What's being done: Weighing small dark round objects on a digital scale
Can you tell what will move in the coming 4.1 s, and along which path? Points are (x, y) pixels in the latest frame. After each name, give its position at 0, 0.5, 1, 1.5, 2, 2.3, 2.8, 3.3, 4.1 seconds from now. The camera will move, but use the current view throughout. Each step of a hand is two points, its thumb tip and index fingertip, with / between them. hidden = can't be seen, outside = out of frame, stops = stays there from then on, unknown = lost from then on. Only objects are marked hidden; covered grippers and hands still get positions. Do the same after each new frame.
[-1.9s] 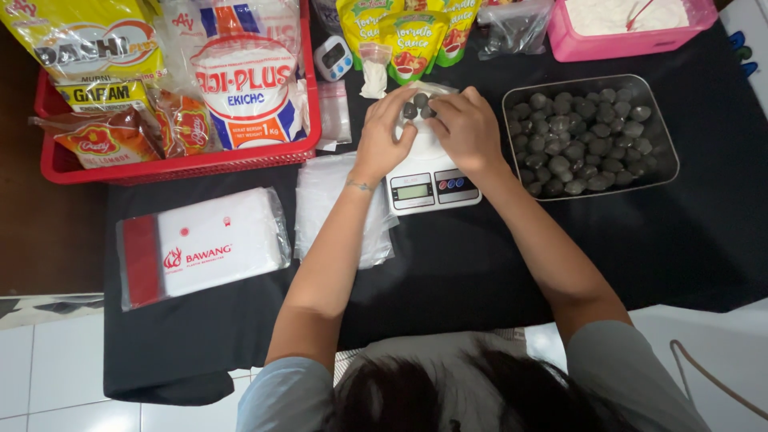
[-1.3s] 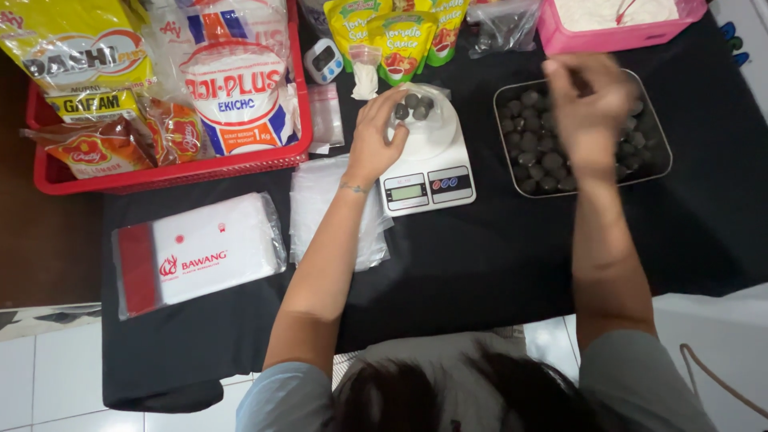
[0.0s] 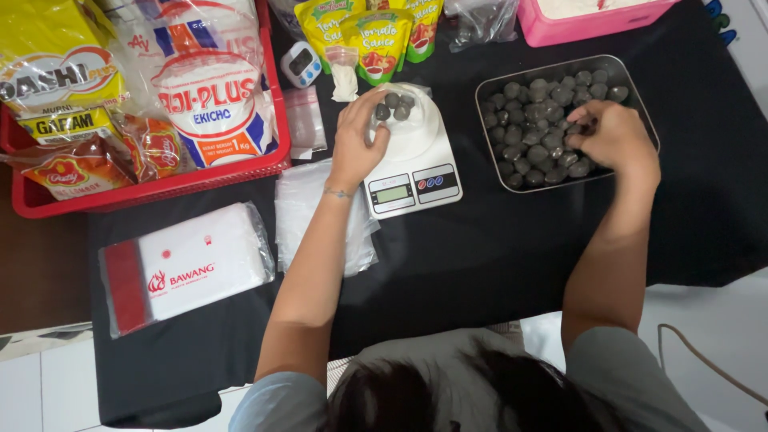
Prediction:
small dark ball: (586, 125) (583, 89) (565, 86) (537, 94) (530, 95) stops
right hand: (572, 144)/(569, 123) (572, 94)/(584, 81) (546, 95)/(569, 79) (521, 103)/(547, 87) (515, 103)/(532, 87) (518, 103)/(535, 82) stops

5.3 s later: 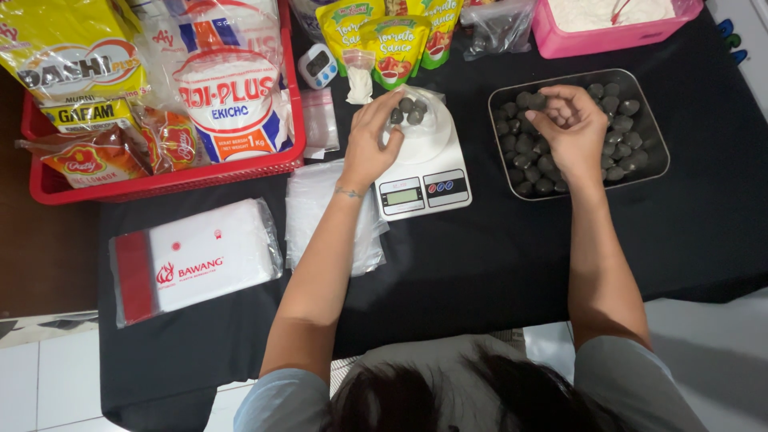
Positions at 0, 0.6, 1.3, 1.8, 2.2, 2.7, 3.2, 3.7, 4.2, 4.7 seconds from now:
small dark ball: (536, 102) (535, 103) (519, 95) (416, 109) (408, 116) (402, 119) hidden hidden hidden hidden
small dark ball: hidden hidden hidden hidden hidden hidden hidden hidden (578, 159) (577, 135)
right hand: (532, 112)/(547, 90) (531, 113)/(546, 90) (509, 106)/(524, 87) (416, 119)/(414, 103) (409, 123)/(407, 111) (411, 126)/(406, 114) (473, 131)/(471, 120) (586, 150)/(584, 139) (563, 164)/(562, 139) (570, 146)/(579, 118)

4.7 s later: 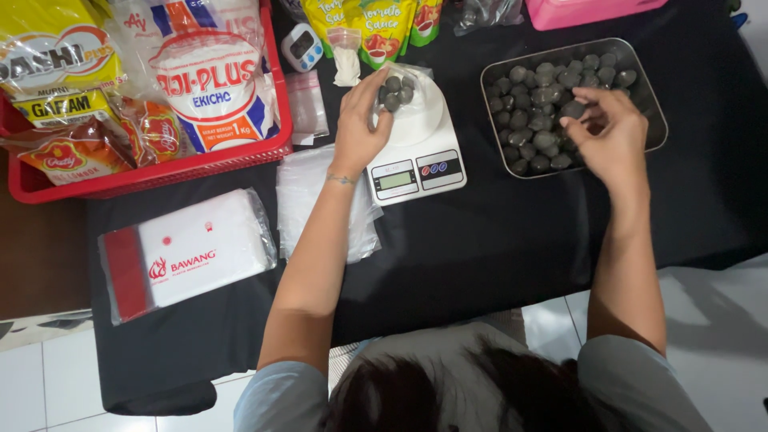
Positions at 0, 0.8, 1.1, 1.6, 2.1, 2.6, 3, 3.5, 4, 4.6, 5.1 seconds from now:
small dark ball: (572, 109) (575, 87) (568, 82) (561, 69) (553, 66) (530, 57) (523, 68) (525, 76) (522, 77) stops
right hand: (566, 121)/(574, 91) (567, 97)/(579, 80) (561, 93)/(574, 75) (549, 80)/(563, 57) (542, 76)/(560, 53) (517, 71)/(537, 45) (510, 81)/(537, 49) (506, 86)/(539, 56) (507, 84)/(530, 68) stops

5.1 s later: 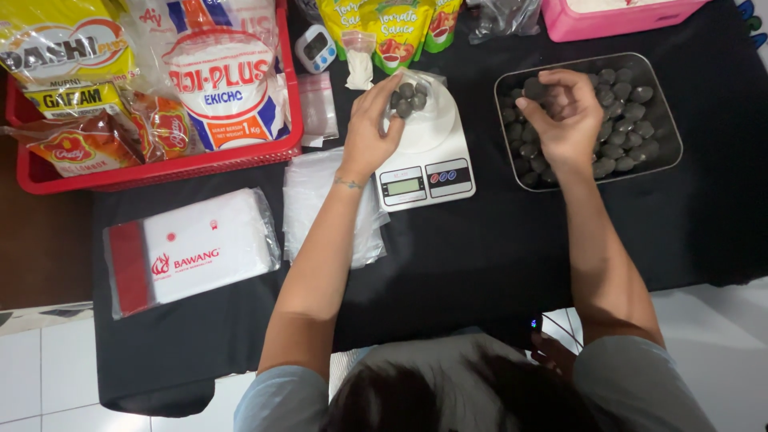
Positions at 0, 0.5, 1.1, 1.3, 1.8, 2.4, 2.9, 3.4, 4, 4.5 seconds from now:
small dark ball: (535, 89) (535, 89) (572, 32) (559, 30) (576, 23) (531, 192) (522, 229) hidden hidden hidden
thin beige cable: hidden hidden hidden hidden hidden (591, 367) (591, 367) (577, 360) (566, 355) (564, 347)
right hand: (520, 98)/(544, 81) (520, 99)/(544, 83) (550, 43)/(585, 17) (537, 40)/(568, 15) (553, 33)/(591, 8) (518, 200)/(534, 179) (506, 239)/(521, 218) (554, 370)/(525, 341) (540, 347)/(546, 358) (549, 331)/(548, 319)

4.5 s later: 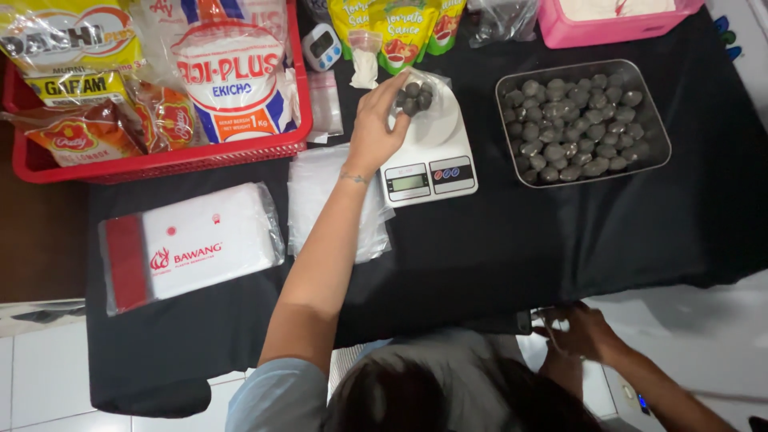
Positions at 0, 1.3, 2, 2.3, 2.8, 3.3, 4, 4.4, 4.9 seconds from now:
small dark ball: hidden (549, 53) (507, 62) (512, 69) (511, 68) (495, 68) (424, 80) hidden hidden
thin beige cable: (558, 346) (617, 353) stops
right hand: (543, 331)/(541, 319) (531, 60)/(556, 42) (496, 74)/(528, 46) (495, 76)/(530, 50) (496, 75)/(528, 50) (485, 78)/(503, 58) (425, 94)/(427, 71) (426, 83)/(425, 78) (558, 310)/(575, 318)

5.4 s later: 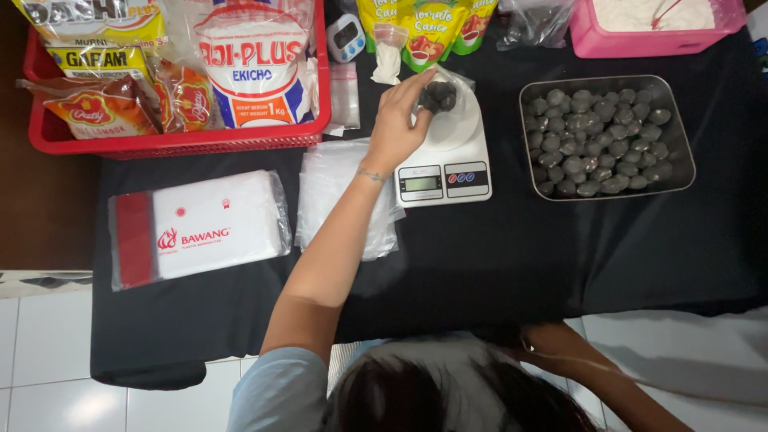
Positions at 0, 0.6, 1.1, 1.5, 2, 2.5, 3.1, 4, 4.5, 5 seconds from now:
thin beige cable: (600, 366) (596, 380) (596, 366) (582, 371) (613, 368) stops
right hand: (508, 351)/(526, 351) (492, 374)/(503, 370) (461, 404)/(464, 406) (535, 364)/(527, 363) (464, 111)/(454, 94) (448, 95)/(448, 80) (439, 102)/(440, 81) (443, 104)/(442, 84) (440, 104)/(437, 82) (466, 95)/(455, 77)

